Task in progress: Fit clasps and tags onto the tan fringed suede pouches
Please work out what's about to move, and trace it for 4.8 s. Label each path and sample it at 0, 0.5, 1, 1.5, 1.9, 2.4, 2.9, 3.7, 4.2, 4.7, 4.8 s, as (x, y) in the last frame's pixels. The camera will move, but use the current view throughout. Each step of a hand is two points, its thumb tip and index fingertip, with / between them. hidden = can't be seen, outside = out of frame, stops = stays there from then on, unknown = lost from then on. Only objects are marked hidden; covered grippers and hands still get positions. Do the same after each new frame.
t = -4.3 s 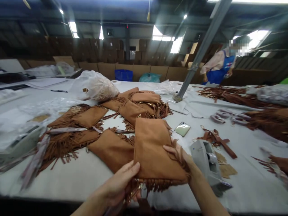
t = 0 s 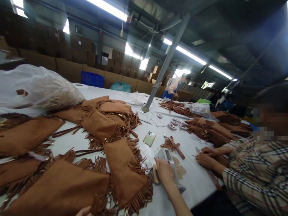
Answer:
small white tissue paper piece: hidden (149, 162) (142, 155) (111, 187) (109, 189) (101, 194) (110, 187) (106, 191) (105, 195) (100, 193) (99, 191)
right hand: (155, 157)/(157, 163) (152, 157)/(153, 159) (140, 160)/(141, 161) (107, 187)/(109, 198) (102, 196)/(104, 200) (94, 206)/(97, 208) (104, 189)/(104, 197) (98, 199)/(99, 205) (94, 208)/(96, 211) (90, 206)/(92, 209) (89, 207)/(92, 211)

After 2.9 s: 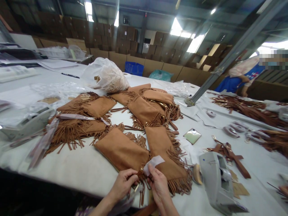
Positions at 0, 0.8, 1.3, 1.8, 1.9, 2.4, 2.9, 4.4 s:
small white tissue paper piece: (153, 164) (150, 166) (148, 168) (146, 164) (145, 162) (143, 171) (127, 197) (113, 193)
left hand: (139, 174)/(141, 178) (138, 176)/(141, 179) (135, 187)/(143, 177) (136, 175)/(139, 159) (136, 175)/(138, 158) (136, 176)/(137, 175) (127, 179)/(128, 190) (115, 200)/(114, 194)
right hand: (150, 164)/(148, 169) (144, 168)/(143, 173) (140, 172)/(140, 176) (139, 169)/(139, 173) (138, 170)/(139, 174) (137, 182)/(137, 174) (132, 198)/(124, 191) (127, 183)/(126, 181)

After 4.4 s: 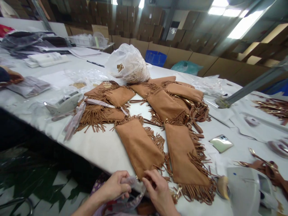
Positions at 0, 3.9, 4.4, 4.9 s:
small white tissue paper piece: (130, 181) (133, 181) (133, 182) (135, 179)
left hand: (131, 188)/(131, 183) (137, 180)/(133, 188) (134, 181)/(134, 186) (138, 178)/(137, 184)
right hand: (144, 177)/(143, 174) (161, 199)/(157, 205) (137, 175)/(139, 188) (141, 173)/(142, 187)

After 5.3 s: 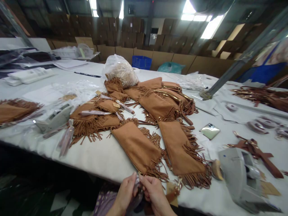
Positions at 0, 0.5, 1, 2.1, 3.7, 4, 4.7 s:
tan fringed suede pouch: (180, 150) (180, 150) (180, 150) (180, 150) (180, 150) (180, 150) (186, 148)
tan fringed suede pouch: (137, 147) (134, 150) (135, 148) (137, 146) (137, 133) (131, 113) (98, 98)
small white tissue paper piece: (137, 179) (137, 189) hidden (133, 184) (127, 156) (117, 129) hidden
right hand: (140, 174)/(143, 185) (139, 181)/(143, 193) (140, 178)/(142, 191) (139, 172)/(140, 176) unknown

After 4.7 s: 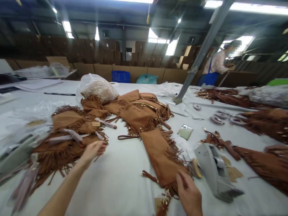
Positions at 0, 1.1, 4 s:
tan fringed suede pouch: (162, 156) (143, 161) hidden
left hand: (112, 144)/(113, 147) (132, 153)/(135, 152) unknown
right hand: (176, 176)/(175, 171) (163, 146)/(162, 145) (166, 161)/(167, 164)

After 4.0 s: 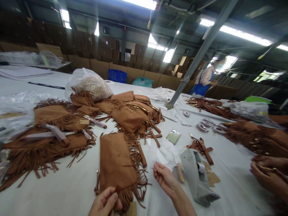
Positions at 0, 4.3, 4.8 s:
tan fringed suede pouch: hidden (116, 149) (121, 157)
small white tissue paper piece: (156, 156) hidden outside

